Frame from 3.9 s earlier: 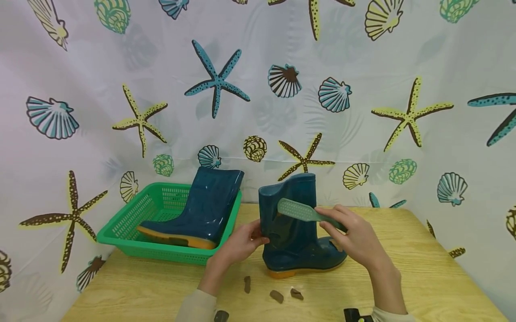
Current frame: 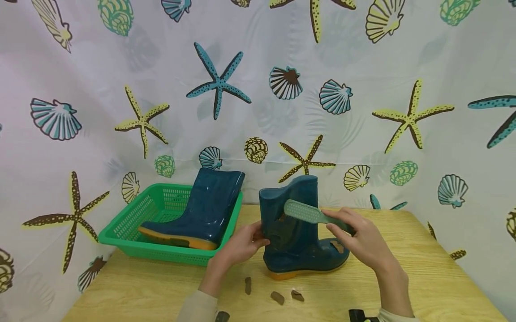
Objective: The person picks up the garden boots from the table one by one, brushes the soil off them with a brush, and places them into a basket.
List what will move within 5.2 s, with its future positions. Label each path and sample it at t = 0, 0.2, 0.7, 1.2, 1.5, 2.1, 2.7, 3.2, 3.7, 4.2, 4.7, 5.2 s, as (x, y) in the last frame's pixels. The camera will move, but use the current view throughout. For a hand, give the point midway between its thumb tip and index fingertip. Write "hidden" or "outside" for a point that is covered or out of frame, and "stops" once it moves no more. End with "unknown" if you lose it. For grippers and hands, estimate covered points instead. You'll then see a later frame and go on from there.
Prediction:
blue rubber boot with orange sole: (296, 236) (296, 236) (296, 236) (296, 236) (295, 235) (295, 235) (288, 233) (278, 230) stops
pale green scrub brush: (316, 216) (316, 214) (314, 222) (315, 219) (313, 221) (322, 218) (329, 217) (333, 222) (334, 229) (336, 234) (332, 236) (332, 237)
brown soil clump: (282, 217) (282, 217) (282, 217) (283, 243) (283, 259) (284, 291) (313, 314) stops
brown soil clump: (338, 247) (338, 247) (338, 247) (338, 247) (338, 247) (338, 247) (330, 244) (320, 241) stops
left hand: (273, 230) (273, 231) (272, 231) (273, 230) (272, 230) (271, 229) (264, 228) (253, 225) stops
right hand: (323, 217) (323, 217) (321, 222) (323, 220) (319, 222) (329, 218) (335, 217) (336, 221) (337, 228) (338, 235) stops

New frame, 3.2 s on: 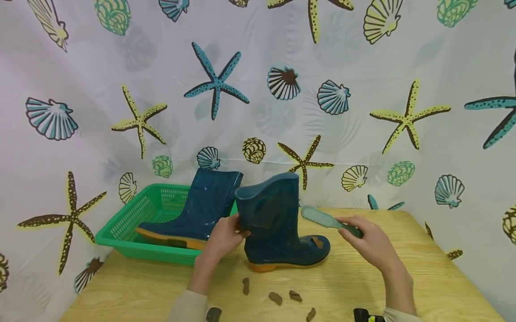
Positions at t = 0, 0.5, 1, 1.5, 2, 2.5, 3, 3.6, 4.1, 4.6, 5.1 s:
pale green scrub brush: (331, 222) (332, 229) (334, 235) (330, 237) (330, 237) (332, 235) (328, 238) stops
right hand: (334, 221) (335, 228) (336, 235) (333, 236) stops

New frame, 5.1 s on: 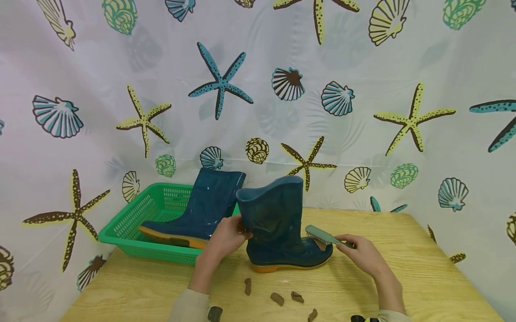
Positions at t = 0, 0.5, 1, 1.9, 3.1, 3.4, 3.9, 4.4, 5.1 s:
pale green scrub brush: (330, 237) (332, 240) (331, 239) (337, 242) (343, 242) (340, 244) (332, 239) (336, 233) (348, 245)
right hand: (332, 238) (335, 238) (333, 238) (341, 241) (347, 242) (344, 244) (335, 239) (338, 234) (352, 244)

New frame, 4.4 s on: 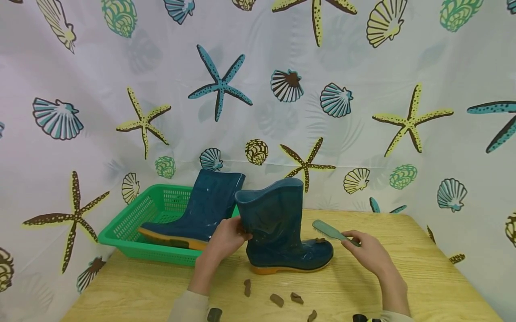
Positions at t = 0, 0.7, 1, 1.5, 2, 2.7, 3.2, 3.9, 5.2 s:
pale green scrub brush: (335, 233) (347, 246) (347, 245) (339, 242) (344, 244) (344, 241) (340, 240) (334, 239) (324, 222)
brown soil clump: (320, 241) (326, 251) (328, 254) (333, 270) stops
left hand: (254, 228) (254, 228) (254, 228) (254, 228) (254, 228) (254, 228) (254, 228) (255, 226) (251, 211)
right hand: (337, 235) (351, 245) (350, 244) (342, 242) (346, 243) (345, 242) (342, 241) (335, 240) (322, 221)

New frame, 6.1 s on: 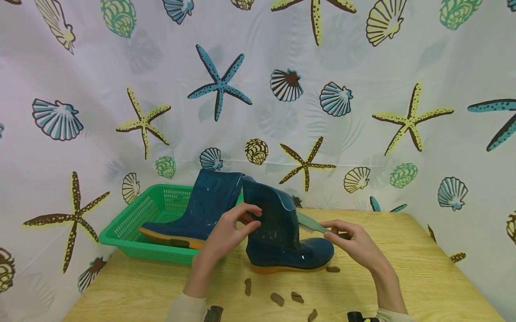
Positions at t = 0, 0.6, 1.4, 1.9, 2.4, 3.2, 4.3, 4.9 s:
blue rubber boot with orange sole: (280, 234) (280, 235) (280, 235) (278, 242) (272, 240) (259, 242) (279, 238) (282, 236)
pale green scrub brush: (320, 227) (315, 229) (313, 230) (313, 225) (314, 227) (310, 230) (308, 246) (306, 251)
brown soil clump: (333, 269) (333, 269) (333, 269) (334, 275) (335, 281) stops
left hand: (263, 216) (283, 223) (283, 222) (277, 213) (266, 206) (252, 203) (266, 208) (272, 209)
right hand: (320, 226) (318, 229) (317, 231) (317, 228) (319, 228) (317, 230) (314, 242) (312, 246)

